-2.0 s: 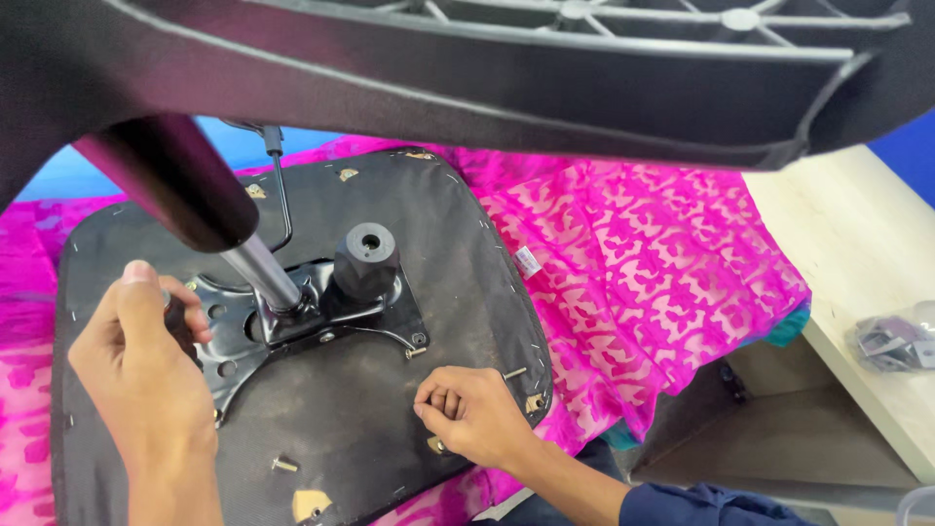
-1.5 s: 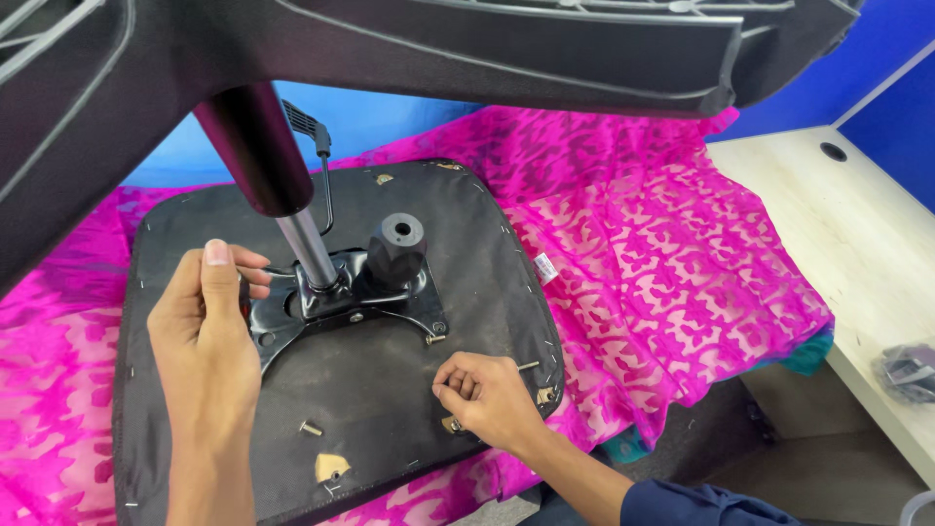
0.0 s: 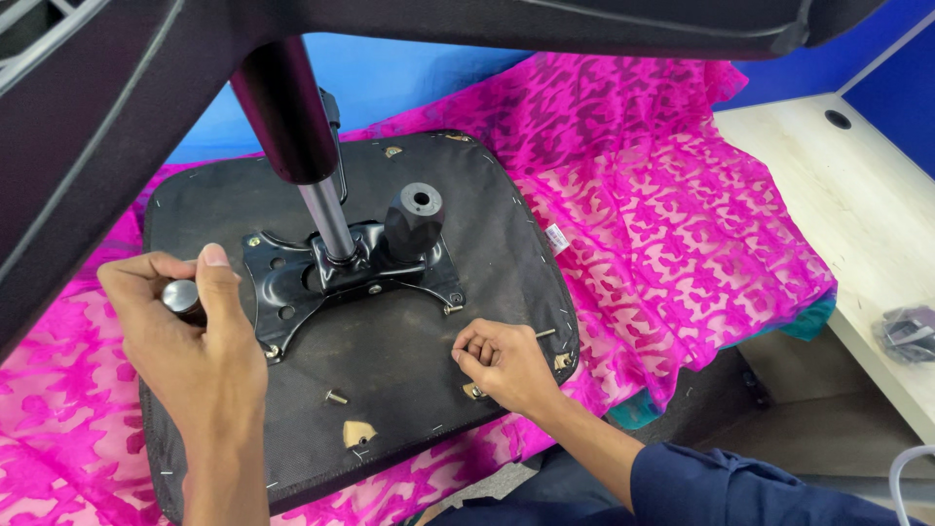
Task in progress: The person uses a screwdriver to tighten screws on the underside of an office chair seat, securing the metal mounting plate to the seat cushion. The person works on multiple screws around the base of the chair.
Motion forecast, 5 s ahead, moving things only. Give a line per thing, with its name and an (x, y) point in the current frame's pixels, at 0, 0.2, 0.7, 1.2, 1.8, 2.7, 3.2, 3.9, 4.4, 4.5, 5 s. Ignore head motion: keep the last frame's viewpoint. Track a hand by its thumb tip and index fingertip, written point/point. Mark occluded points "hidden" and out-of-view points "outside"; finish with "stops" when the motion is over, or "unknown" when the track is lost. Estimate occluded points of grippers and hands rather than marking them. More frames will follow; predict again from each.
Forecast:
red and black screwdriver: (190, 304) (202, 291) (249, 287) (228, 286) (209, 297) (249, 262) (220, 277) (212, 286) (369, 300) (409, 301) (480, 279)
left hand: (213, 250)/(191, 278) (235, 237)/(236, 252) (216, 257)/(255, 241) (252, 257)/(243, 259) (234, 232)/(246, 258) (283, 233)/(266, 232) (262, 219)/(256, 251) (246, 253)/(202, 256) (373, 225)/(356, 224) (414, 233)/(400, 234) (258, 304)/(247, 291)
right hand: (456, 355)/(459, 351) (457, 354)/(459, 351) (455, 352)/(458, 349) (457, 353)/(459, 352) (457, 355)/(459, 352) (456, 357)/(459, 354) (458, 357)/(461, 353) (456, 358)/(459, 355) (413, 379)/(403, 327) (408, 367)/(392, 337) (473, 315)/(510, 331)

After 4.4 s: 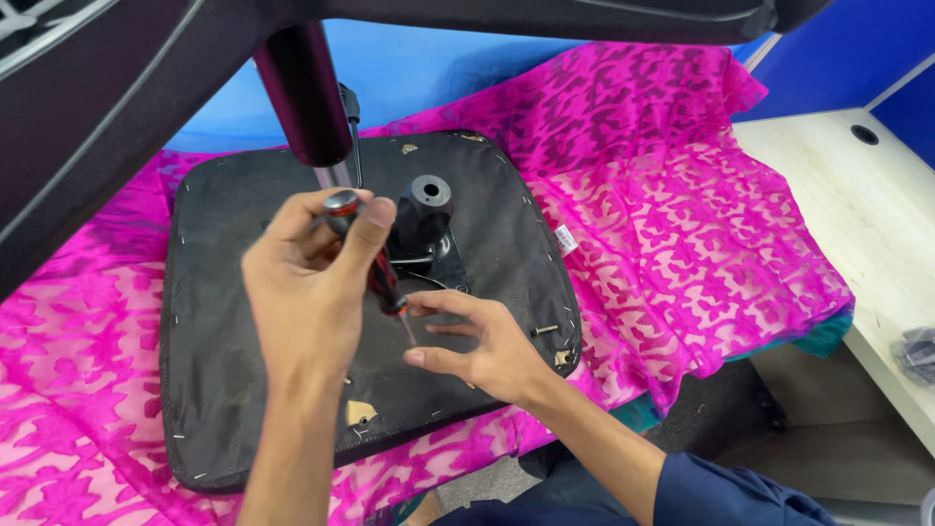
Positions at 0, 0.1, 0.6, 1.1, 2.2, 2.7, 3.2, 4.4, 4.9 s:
red and black screwdriver: (377, 270) (415, 275) (486, 268) (486, 272) (488, 273) (494, 273) stops
left hand: (383, 197)/(368, 199) (422, 209)/(410, 213) (275, 282)/(265, 271) (278, 325)/(277, 312) (287, 317)/(265, 321) (295, 309)/(276, 327) (277, 330)/(272, 296) (285, 317)/(262, 315) (279, 327)/(273, 307)
right hand: (417, 356)/(410, 307) (412, 344)/(398, 316) (478, 302)/(514, 320) stops

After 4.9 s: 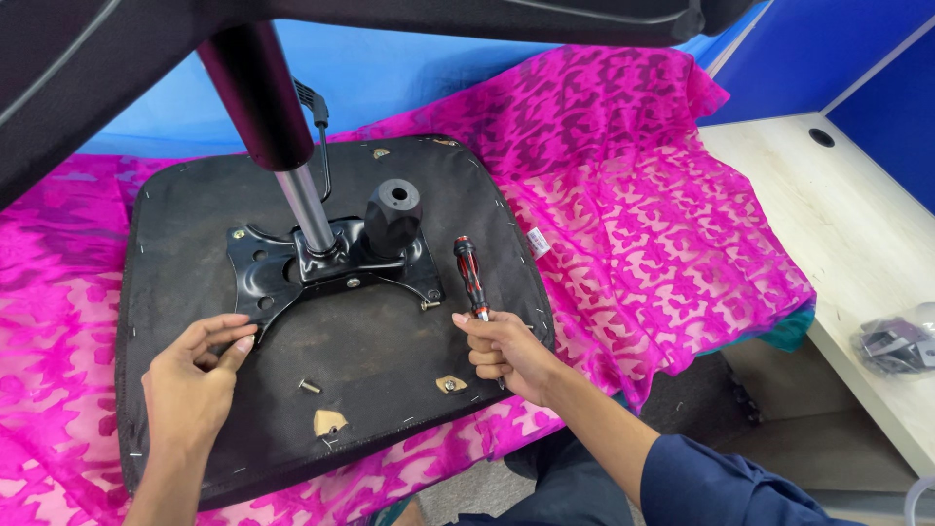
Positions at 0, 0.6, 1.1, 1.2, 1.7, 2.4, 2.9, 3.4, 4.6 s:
left hand: (248, 342)/(242, 321) (246, 343)/(240, 309) (258, 335)/(243, 330) (256, 336)/(241, 328) (252, 337)/(240, 322) (246, 336)/(229, 314) (251, 336)/(237, 336) (248, 345)/(239, 319) (239, 318)/(229, 348)

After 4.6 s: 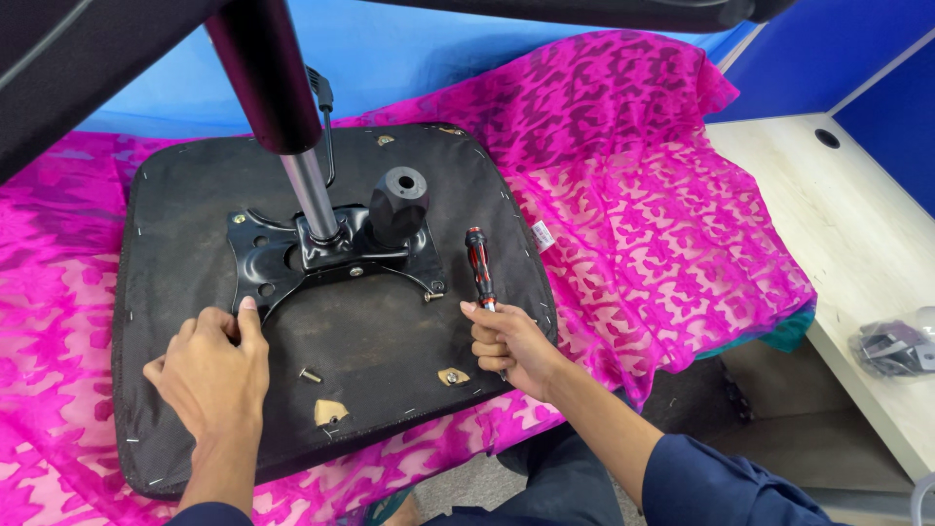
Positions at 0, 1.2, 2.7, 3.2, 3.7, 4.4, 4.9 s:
left hand: (247, 305)/(235, 335) (244, 329)/(235, 314) (244, 302)/(236, 332) (250, 338)/(240, 321) (254, 328)/(244, 327) (249, 319)/(240, 351) (258, 331)/(248, 331)

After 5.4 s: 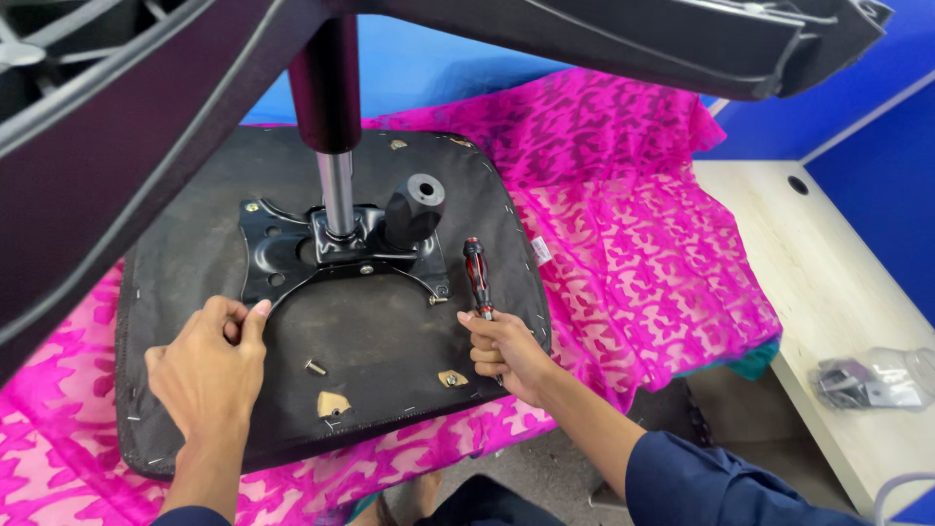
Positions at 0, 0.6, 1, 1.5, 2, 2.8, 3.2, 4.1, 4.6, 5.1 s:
red and black screwdriver: (478, 281) (475, 282) (481, 278) (484, 277) (482, 278) (484, 278) (488, 278) (500, 277) (494, 274) (494, 271)
left hand: (264, 308)/(242, 324) (264, 309)/(247, 313) (242, 301)/(225, 322) (245, 304)/(222, 314) (253, 303)/(232, 312) (249, 317)/(231, 333) (252, 314)/(233, 331) unknown

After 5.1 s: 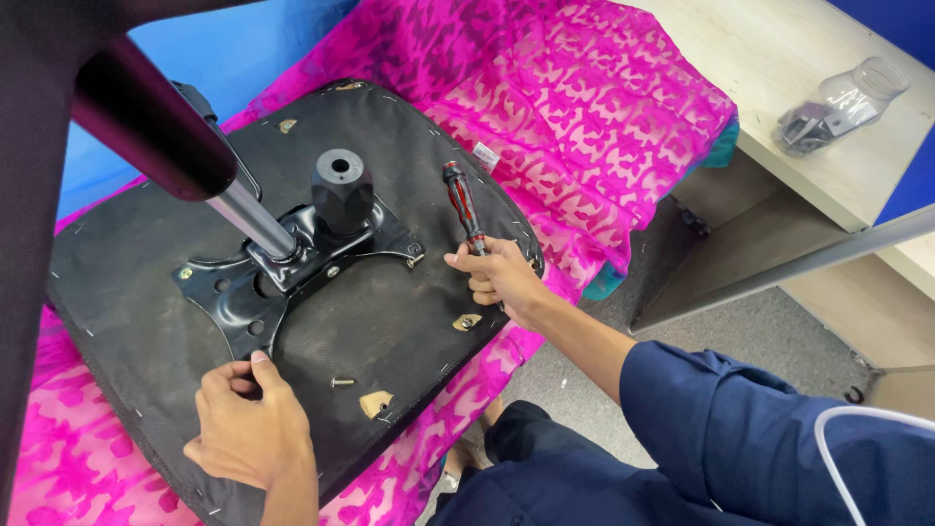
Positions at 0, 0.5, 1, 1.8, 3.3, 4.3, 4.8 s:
left hand: (258, 356)/(252, 376) (270, 347)/(262, 364) (284, 356)/(282, 351) (282, 353)/(274, 372) (283, 349)/(274, 371) (284, 364)/(275, 367) (267, 341)/(264, 370)
right hand: (451, 258)/(467, 260) (460, 259)/(474, 258) (468, 259)/(483, 260) (468, 267)/(481, 268) (473, 261)/(485, 264) stops

